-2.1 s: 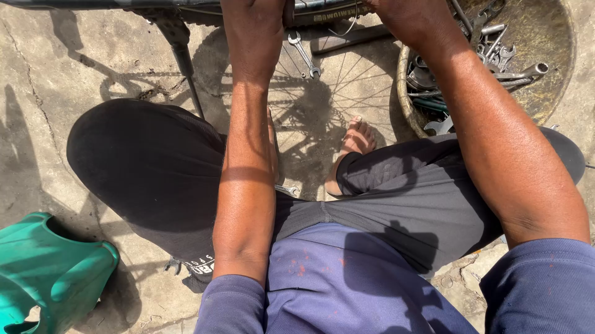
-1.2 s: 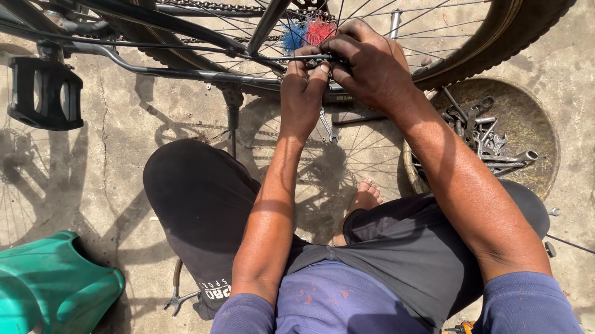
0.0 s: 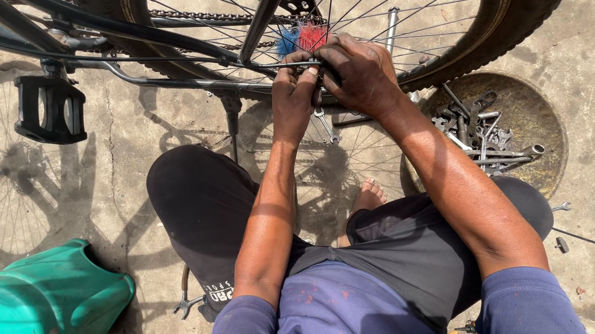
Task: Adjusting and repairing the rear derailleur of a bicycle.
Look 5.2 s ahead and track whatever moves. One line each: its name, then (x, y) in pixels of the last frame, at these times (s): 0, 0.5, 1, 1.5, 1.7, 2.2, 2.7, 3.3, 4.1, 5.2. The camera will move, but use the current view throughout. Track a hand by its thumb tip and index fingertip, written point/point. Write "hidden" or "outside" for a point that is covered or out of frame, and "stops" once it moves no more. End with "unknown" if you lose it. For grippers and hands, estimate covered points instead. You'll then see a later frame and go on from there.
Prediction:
right hand: (319, 72)/(320, 52) (321, 75)/(318, 57) (320, 76)/(319, 58) (325, 77)/(324, 59) (328, 77)/(325, 62) (331, 76)/(328, 63) (325, 74)/(328, 59) (334, 78)/(332, 53) (332, 80)/(332, 53) (335, 84)/(344, 57)

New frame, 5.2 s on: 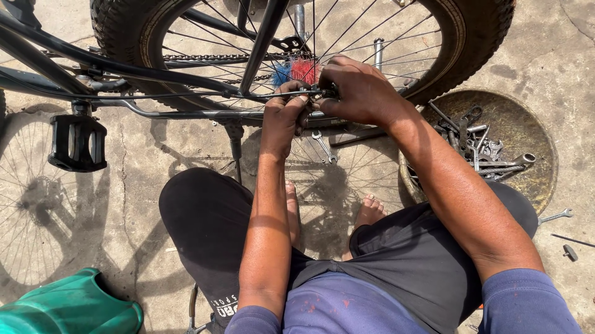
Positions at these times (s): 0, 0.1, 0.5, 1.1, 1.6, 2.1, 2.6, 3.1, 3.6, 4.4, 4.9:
black disc brake caliper: (313, 96) (311, 96) (311, 96) (312, 100) (311, 102) (312, 101) (315, 104) (310, 105) (316, 89) (329, 90) (329, 87)
left hand: (303, 96)/(306, 87) (303, 96)/(305, 86) (304, 96)/(306, 86) (304, 98)/(302, 88) (304, 99)/(301, 89) (304, 98)/(303, 90) (308, 100)/(306, 90) (308, 114)/(299, 104) (320, 102)/(325, 93) (328, 108)/(330, 81) (325, 155)/(319, 157)
right hand: (319, 105)/(326, 81) (316, 107)/(320, 74) (311, 101)/(313, 80) (319, 101)/(318, 84) (317, 102)/(316, 85) (317, 107)/(314, 78) (317, 106)/(313, 86) (319, 105)/(314, 87) (314, 87)/(308, 76) (324, 82)/(321, 72) (329, 86)/(326, 79)

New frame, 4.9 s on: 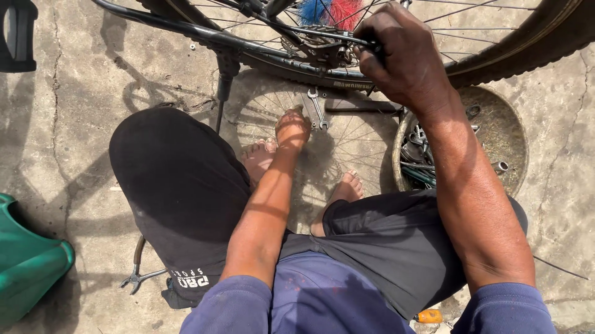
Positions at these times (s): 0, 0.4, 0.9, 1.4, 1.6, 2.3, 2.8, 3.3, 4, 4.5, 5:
black disc brake caliper: (367, 51) (363, 48) (368, 45) (363, 44) (350, 45) (354, 64) (357, 63) (360, 59) (363, 56) (358, 58) (364, 51)
thin metal hex key: hidden (365, 88) (369, 89) (362, 99) (357, 93) (362, 105) (362, 103) (361, 103) (369, 98) (370, 100) hidden
left hand: (309, 121)/(301, 122) (310, 134)/(313, 127) (312, 127)/(313, 124) (326, 73)/(325, 66) (329, 59)/(331, 53) (337, 56)/(341, 44) (343, 57)/(346, 47) (347, 56)/(344, 44) (347, 53)/(346, 42) (347, 54)/(344, 42) (351, 49)/(352, 47)
right hand: (368, 49)/(367, 39) (355, 47)/(353, 34) (361, 51)/(359, 38) (354, 52)/(355, 35) (346, 48)/(350, 37) (350, 58)/(352, 49) (357, 61)/(355, 45) (362, 67)/(357, 35) (366, 53)/(371, 37) (367, 57)/(370, 30) (372, 50)/(378, 30)

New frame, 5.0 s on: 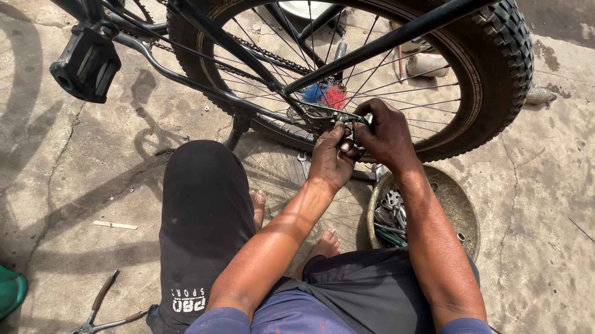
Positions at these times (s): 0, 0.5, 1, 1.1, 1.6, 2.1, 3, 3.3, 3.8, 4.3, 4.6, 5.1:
thin metal hex key: hidden hidden hidden hidden hidden hidden (356, 148) (358, 151) (360, 151) (373, 132) (385, 121) (377, 113)
left hand: (340, 126)/(341, 125) (340, 124)/(344, 127) (341, 124)/(343, 129) (341, 123)/(342, 129) (342, 126)/(344, 130) (342, 126)/(348, 126) (343, 119)/(342, 104) (349, 122)/(348, 106) (348, 119)/(345, 114) stops
right hand: (357, 125)/(361, 114) (359, 122)/(365, 110) (359, 123)/(363, 111) (358, 123)/(363, 112) (358, 121)/(364, 111) (357, 121)/(363, 111) (360, 124)/(360, 113) (363, 125)/(358, 116) (361, 125)/(358, 116) (368, 136)/(373, 114) (401, 117)/(396, 109) (397, 107)/(396, 101)

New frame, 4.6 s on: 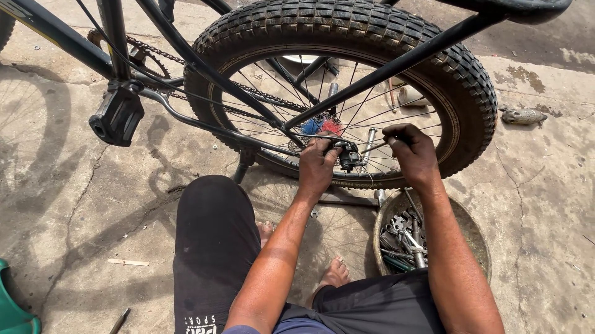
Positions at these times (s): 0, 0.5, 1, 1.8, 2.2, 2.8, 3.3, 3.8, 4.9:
black disc brake caliper: (349, 156) (349, 156) (350, 157) (351, 158) (350, 155) (350, 155) (351, 153) (351, 155) (357, 148)
thin metal hex key: (375, 147) (365, 140) (366, 140) (357, 147) (353, 140) (354, 140) (355, 139) (352, 141) (364, 137)
left hand: (338, 149)/(336, 143) (339, 150)/(339, 144) (338, 150)/(339, 144) (338, 149)/(340, 143) (338, 147)/(340, 139) (334, 147)/(335, 138) (335, 147)/(334, 138) (356, 172)/(338, 165) (358, 155)/(349, 149)
right hand: (388, 142)/(383, 135) (382, 134)/(381, 128) (387, 134)/(386, 127) (366, 150)/(364, 148) (360, 145)/(359, 140) (367, 144)/(365, 139) (366, 142)/(363, 137) (362, 140)/(359, 135) (370, 135)/(371, 129)

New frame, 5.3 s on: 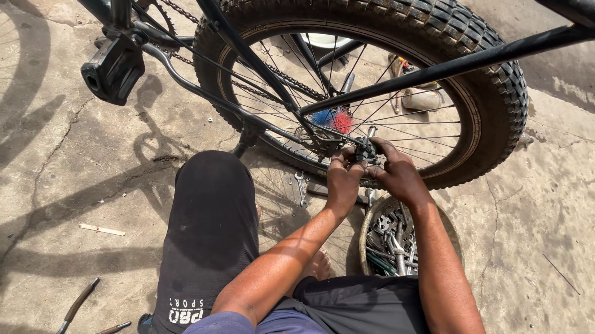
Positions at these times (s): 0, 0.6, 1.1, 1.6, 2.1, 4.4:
black disc brake caliper: (366, 152) (371, 149) (365, 147) (367, 150) (364, 145) (314, 164)
left hand: (362, 160)/(356, 152) (360, 165)/(365, 160) (350, 158)/(356, 150) (353, 161)/(355, 154) (360, 159)/(362, 155) (268, 207)/(268, 205)
right hand: (365, 172)/(374, 138) (367, 161)/(374, 133) (361, 160)/(369, 134) (364, 161)/(369, 138) (365, 156)/(370, 131) (277, 245)/(277, 244)

